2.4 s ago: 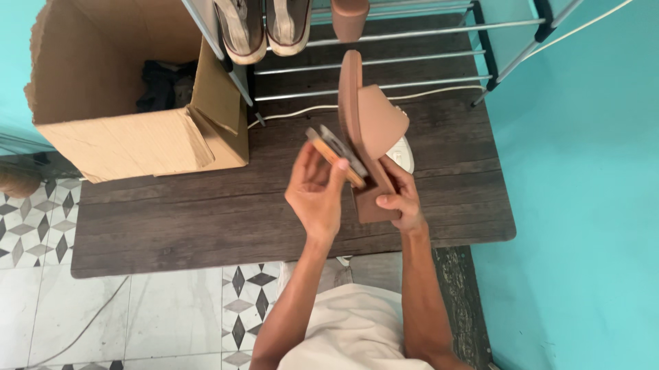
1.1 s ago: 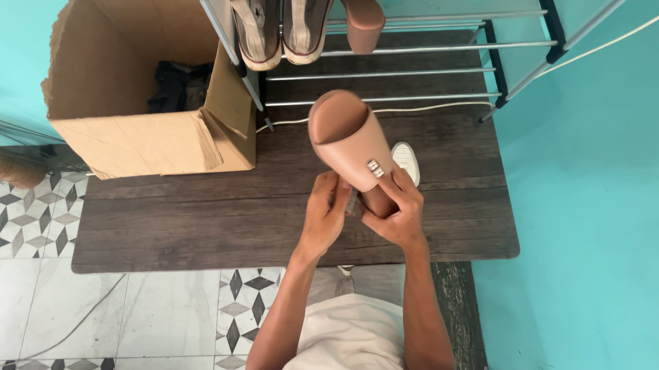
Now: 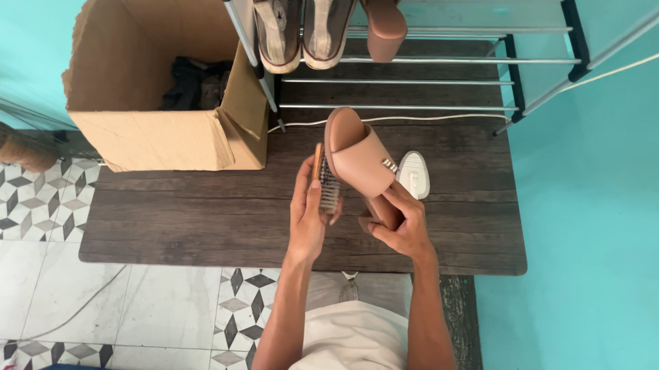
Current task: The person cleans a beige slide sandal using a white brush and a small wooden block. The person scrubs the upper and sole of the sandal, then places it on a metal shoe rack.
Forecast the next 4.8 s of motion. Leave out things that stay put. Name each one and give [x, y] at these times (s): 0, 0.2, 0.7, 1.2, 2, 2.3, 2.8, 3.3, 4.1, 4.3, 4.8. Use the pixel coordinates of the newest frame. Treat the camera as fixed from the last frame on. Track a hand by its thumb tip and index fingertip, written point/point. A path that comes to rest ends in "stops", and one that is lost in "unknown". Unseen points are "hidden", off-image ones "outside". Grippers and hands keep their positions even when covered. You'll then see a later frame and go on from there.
beige heeled slide sandal: [369, 173] [357, 184] [351, 191] [367, 180] [367, 181] [388, 161] [424, 138] [428, 123] [446, 135] [455, 137] [452, 141]
small wooden block brush: [324, 181] [298, 160] [285, 151] [317, 153] [316, 118] [362, 156] [391, 190] [383, 183] [384, 207] [391, 213] [384, 213]
left hand: [314, 179]/[319, 154] [290, 163]/[288, 137] [281, 160]/[271, 133] [327, 169]/[318, 139] [325, 141]/[312, 104] [366, 176]/[370, 143] [394, 209]/[405, 173] [393, 207]/[395, 168] [395, 223]/[397, 194] [398, 229]/[406, 203] [395, 226]/[397, 200]
right hand: [373, 226]/[378, 184] [372, 237]/[365, 196] [370, 244]/[360, 201] [372, 233]/[373, 186] [371, 232]/[374, 189] [387, 206]/[385, 176] [413, 178]/[416, 157] [414, 160]/[422, 135] [430, 173]/[439, 139] [431, 177]/[442, 142] [424, 179]/[437, 144]

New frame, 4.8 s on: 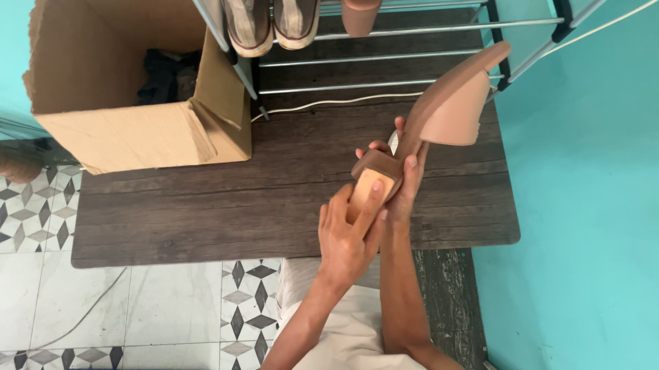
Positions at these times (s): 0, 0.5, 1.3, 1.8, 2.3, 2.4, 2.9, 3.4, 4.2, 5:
beige heeled slide sandal: [432, 116] [424, 117] [404, 120] [406, 126] [379, 117] [363, 117] [397, 109] [455, 109] [479, 142] [455, 145]
small wooden block brush: [369, 196] [353, 186] [345, 159] [338, 168] [341, 162] [339, 157] [354, 169] [334, 179] [309, 185] [309, 185]
left hand: [382, 208]/[380, 182] [369, 200]/[362, 171] [358, 176]/[354, 149] [345, 177]/[327, 149] [341, 167]/[340, 141] [337, 165]/[333, 136] [370, 174]/[367, 150] [342, 185]/[334, 162] [342, 166]/[324, 152] [381, 153]/[371, 139]
right hand: [407, 158]/[419, 121] [403, 158]/[413, 122] [375, 170]/[398, 129] [403, 153]/[382, 133] [377, 163]/[371, 134] [370, 166]/[362, 136] [381, 148]/[391, 126] [428, 136]/[454, 118] [470, 175]/[468, 152] [457, 173]/[456, 159]

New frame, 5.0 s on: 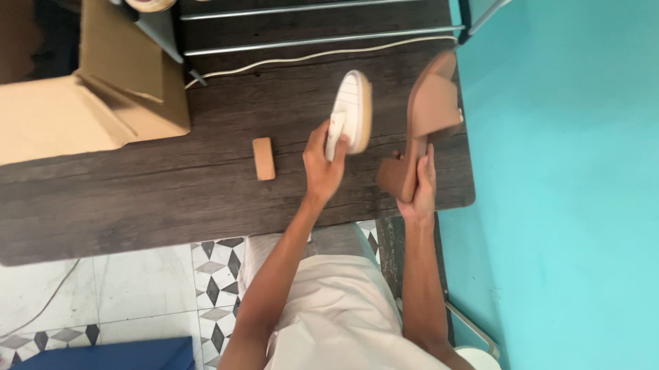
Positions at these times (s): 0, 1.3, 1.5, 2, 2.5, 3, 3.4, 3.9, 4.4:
beige heeled slide sandal: [424, 123] [325, 95] [341, 97] [311, 117] [313, 122] [333, 114] [365, 91] [333, 60] [317, 56]
white handled scrub brush: [350, 115] [281, 205] [298, 230] [282, 216] [279, 209] [297, 213] [308, 211] [304, 156] [294, 141]
left hand: [341, 137]/[329, 119] [286, 229]/[266, 200] [300, 251]/[286, 220] [288, 238]/[267, 205] [281, 229]/[261, 194] [300, 236]/[279, 198] [307, 231]/[290, 192] [307, 181]/[284, 138] [302, 159]/[277, 121]
right hand: [426, 158]/[424, 137] [357, 141]/[336, 116] [357, 145]/[340, 125] [332, 161]/[328, 117] [329, 171]/[324, 126] [351, 158]/[336, 121] [373, 141]/[364, 104] [353, 106]/[350, 76] [350, 97]/[334, 70]

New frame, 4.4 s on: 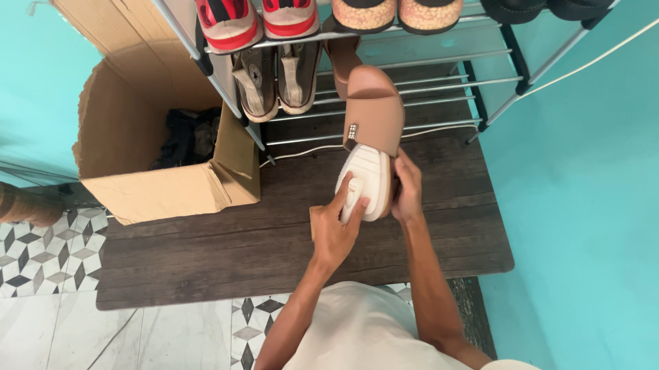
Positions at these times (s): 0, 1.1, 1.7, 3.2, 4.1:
beige heeled slide sandal: [375, 132] [387, 136] [397, 132] [364, 182] [377, 204]
white handled scrub brush: [364, 184] [366, 192] [378, 186] [322, 160] [334, 148]
left hand: [367, 197]/[350, 172] [369, 210]/[354, 186] [380, 201]/[365, 178] [323, 186]/[304, 162] [337, 170]/[323, 139]
right hand: [399, 158]/[386, 141] [403, 156]/[389, 144] [410, 153]/[397, 142] [374, 193]/[355, 198] [389, 219]/[383, 195]

